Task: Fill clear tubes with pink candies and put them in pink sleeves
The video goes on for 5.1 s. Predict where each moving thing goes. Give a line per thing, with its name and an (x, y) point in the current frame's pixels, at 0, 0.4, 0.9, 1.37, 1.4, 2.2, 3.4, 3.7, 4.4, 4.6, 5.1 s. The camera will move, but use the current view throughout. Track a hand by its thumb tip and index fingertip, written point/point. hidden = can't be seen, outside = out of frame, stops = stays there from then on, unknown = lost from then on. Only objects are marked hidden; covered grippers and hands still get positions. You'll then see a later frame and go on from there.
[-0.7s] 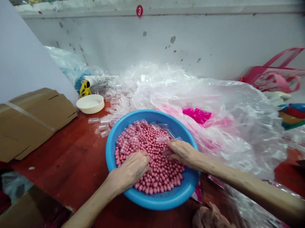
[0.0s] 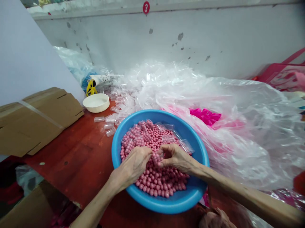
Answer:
clear plastic tube: (158, 156) (153, 152) (136, 153) hidden hidden hidden hidden hidden hidden hidden hidden
clear plastic tube: (187, 147) (187, 147) (187, 147) (186, 154) (185, 155) (149, 160) (135, 153) (135, 157) hidden hidden hidden
clear plastic tube: (168, 140) (168, 140) (168, 140) (168, 140) (168, 140) (168, 140) (168, 140) (168, 140) (160, 150) (160, 157) (145, 162)
left hand: (148, 156)/(151, 160) (147, 145)/(150, 147) (133, 147)/(137, 150) (139, 147)/(139, 150) (139, 148)/(139, 150) (139, 150)/(139, 151) (132, 143)/(137, 147) (136, 148)/(139, 152) (133, 147)/(137, 147) stops
right hand: (155, 163)/(160, 160) (150, 162)/(159, 158) (134, 159)/(139, 162) (183, 149)/(178, 149) (182, 150)/(178, 150) (147, 172)/(145, 166) (134, 159)/(139, 162) (133, 165)/(134, 167) (159, 148)/(163, 153) (160, 162)/(163, 162) (152, 173)/(148, 176)

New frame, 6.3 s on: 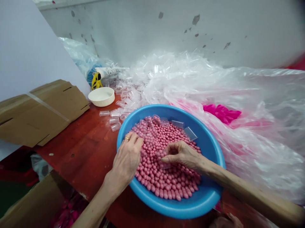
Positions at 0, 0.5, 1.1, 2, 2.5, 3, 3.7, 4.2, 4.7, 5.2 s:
clear plastic tube: (163, 159) (162, 145) (157, 128) hidden hidden hidden hidden hidden hidden hidden
clear plastic tube: (178, 124) (178, 124) (178, 124) (175, 127) (169, 147) (167, 154) (155, 157) (157, 149) (156, 142) (158, 136)
right hand: (161, 161)/(165, 160) (160, 147)/(164, 149) (154, 127)/(161, 132) (175, 128)/(176, 132) (169, 150)/(170, 148) (168, 156)/(171, 166) (159, 168)/(163, 165) (158, 159)/(164, 156) (156, 151)/(165, 150) (158, 143)/(167, 144)

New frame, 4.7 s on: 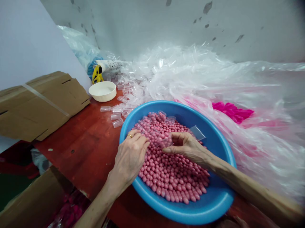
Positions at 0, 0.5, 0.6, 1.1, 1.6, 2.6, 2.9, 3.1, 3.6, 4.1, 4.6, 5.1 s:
clear plastic tube: (164, 141) (167, 134) (167, 134) (166, 135) (166, 139) (182, 156) (179, 155) (177, 160) (183, 121) (161, 121) hidden hidden
right hand: (162, 150)/(171, 149) (164, 141)/(173, 142) (164, 142)/(175, 143) (164, 142)/(173, 143) (164, 145)/(175, 145) (180, 171)/(182, 162) (174, 168)/(179, 160) (172, 171)/(179, 164) (176, 127)/(181, 127) (157, 122)/(160, 122) (170, 120)/(169, 122) (171, 124)/(168, 118)

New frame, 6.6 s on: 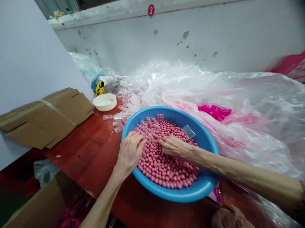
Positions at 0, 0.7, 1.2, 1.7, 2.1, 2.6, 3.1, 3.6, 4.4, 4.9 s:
clear plastic tube: (161, 144) (169, 145) (159, 162) (163, 152) (161, 158) stops
right hand: (165, 147)/(164, 154) (166, 147)/(168, 150) (158, 165)/(160, 171) (162, 150)/(161, 150) (159, 159)/(159, 159) (160, 160)/(159, 163) (159, 162)/(164, 167) (159, 160)/(164, 168) (159, 161)/(165, 168) (161, 160)/(162, 165)

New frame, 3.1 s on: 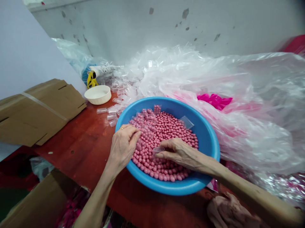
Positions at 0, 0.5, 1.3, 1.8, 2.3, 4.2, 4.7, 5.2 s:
clear plastic tube: (159, 153) (158, 153) (158, 153) (158, 153) (159, 153) (160, 143) (160, 146) (159, 150)
right hand: (155, 155)/(160, 159) (155, 153)/(161, 160) (155, 153)/(161, 161) (158, 153)/(159, 158) (171, 157)/(160, 157) (162, 146)/(162, 145) unknown

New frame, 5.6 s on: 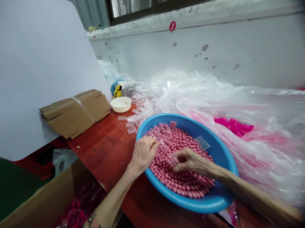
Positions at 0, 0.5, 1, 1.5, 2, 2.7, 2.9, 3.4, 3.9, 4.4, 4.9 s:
clear plastic tube: (172, 161) (175, 158) (169, 152) (163, 152) hidden hidden hidden hidden hidden hidden hidden
clear plastic tube: (202, 143) (202, 143) (202, 143) (202, 143) (194, 141) (180, 159) (179, 158) (180, 151) (181, 139) (175, 130) hidden
left hand: (157, 143)/(157, 151) (157, 143)/(157, 151) (157, 143)/(159, 151) (162, 146)/(162, 148) (161, 146)/(160, 149) (161, 146)/(159, 150) (161, 146)/(159, 150) (161, 146)/(159, 151) (162, 146)/(159, 151) (161, 149)/(161, 149) (134, 131)/(133, 126)
right hand: (173, 170)/(178, 170) (174, 168)/(178, 168) (168, 161)/(173, 161) (165, 153)/(167, 156) (195, 144)/(193, 143) (180, 167)/(184, 169) (178, 168)/(179, 168) (176, 160)/(177, 161) (179, 144)/(183, 146) (174, 133)/(171, 136) (198, 156)/(195, 158)

